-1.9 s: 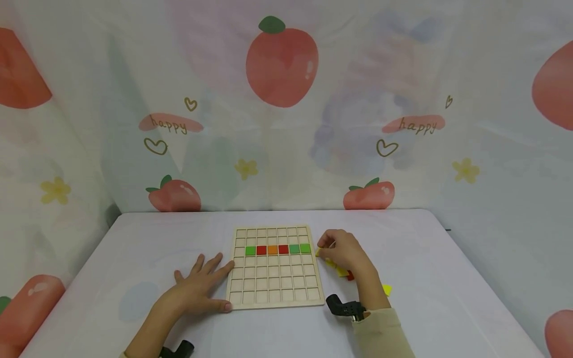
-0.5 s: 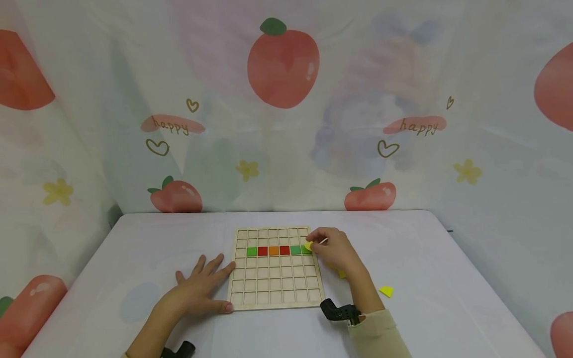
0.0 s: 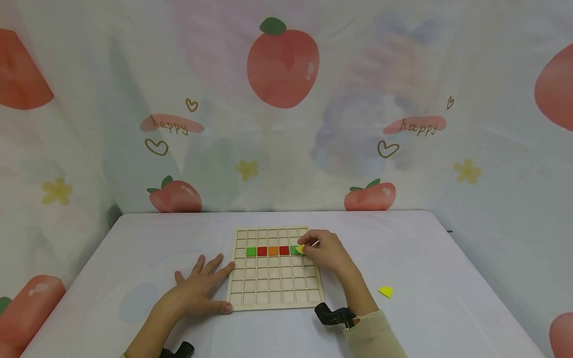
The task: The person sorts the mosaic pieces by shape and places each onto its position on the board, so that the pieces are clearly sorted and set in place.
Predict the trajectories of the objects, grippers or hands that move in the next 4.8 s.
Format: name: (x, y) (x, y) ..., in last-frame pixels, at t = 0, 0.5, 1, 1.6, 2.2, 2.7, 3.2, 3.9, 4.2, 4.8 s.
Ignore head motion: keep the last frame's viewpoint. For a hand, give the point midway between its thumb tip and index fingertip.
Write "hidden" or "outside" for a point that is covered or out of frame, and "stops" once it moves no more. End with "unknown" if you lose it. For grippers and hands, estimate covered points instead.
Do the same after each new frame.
yellow quarter-circle mosaic piece: (300, 249) (298, 250) (293, 251) (289, 254) (286, 255) (277, 256) (267, 258) (255, 262) (252, 261) (250, 260)
right hand: (311, 245) (308, 246) (304, 248) (300, 251) (296, 252) (289, 254) (278, 256) (266, 258) (263, 258) (260, 258)

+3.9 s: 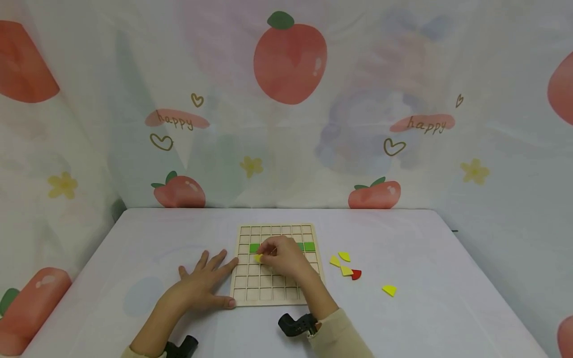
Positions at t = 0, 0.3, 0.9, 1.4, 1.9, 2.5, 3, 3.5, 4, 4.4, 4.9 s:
right hand: (270, 255) (266, 255) (264, 255) (265, 255) (267, 254) (289, 245) (318, 238) (341, 230) (352, 231) (356, 231) (358, 234)

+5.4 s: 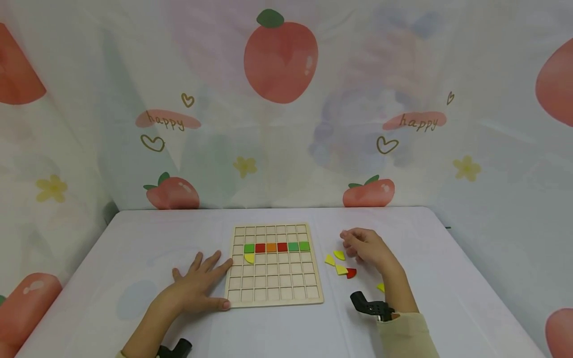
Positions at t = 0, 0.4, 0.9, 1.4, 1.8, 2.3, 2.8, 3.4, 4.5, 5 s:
yellow quarter-circle mosaic piece: (339, 255) (339, 255) (339, 255) (337, 254) (336, 253) (335, 253) (335, 251) (332, 247) (321, 245) (318, 247)
right hand: (351, 236) (350, 244) (349, 248) (348, 250) (347, 252) (347, 251) (346, 249) (342, 244) (331, 242) (327, 243)

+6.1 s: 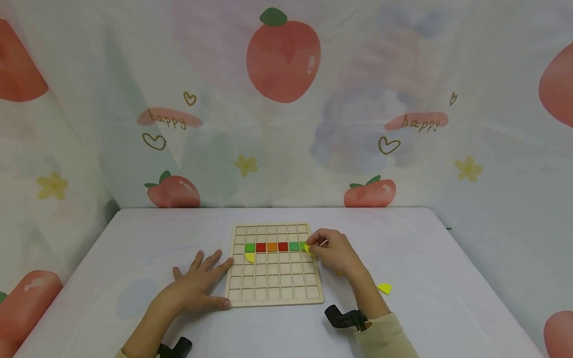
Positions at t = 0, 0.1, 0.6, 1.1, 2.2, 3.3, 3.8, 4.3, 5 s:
yellow quarter-circle mosaic piece: (308, 249) (305, 249) (303, 250) (288, 246) (270, 246) (269, 247) (269, 247) (267, 249) (264, 254)
right hand: (319, 246) (317, 246) (313, 246) (299, 242) (280, 242) (280, 245) (281, 245) (279, 246) (275, 250)

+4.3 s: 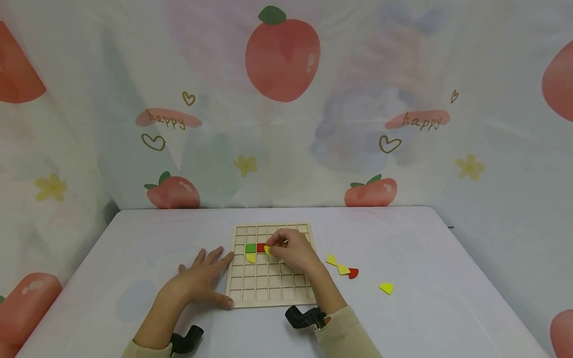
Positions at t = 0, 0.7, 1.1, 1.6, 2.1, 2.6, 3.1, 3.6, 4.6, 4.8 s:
right hand: (280, 247) (276, 251) (276, 251) (274, 253) (274, 254) stops

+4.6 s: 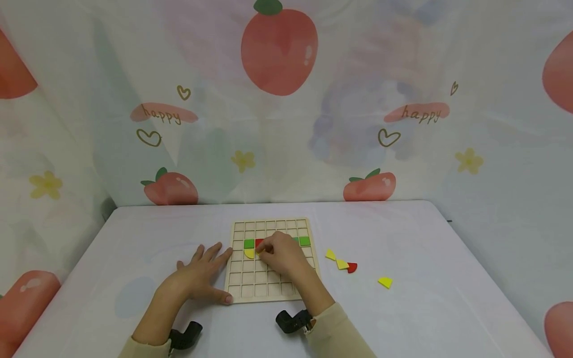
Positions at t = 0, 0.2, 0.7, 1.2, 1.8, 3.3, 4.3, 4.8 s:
right hand: (269, 252) (270, 252) (285, 237) (313, 228) (327, 225) (340, 233) (335, 240) (334, 243)

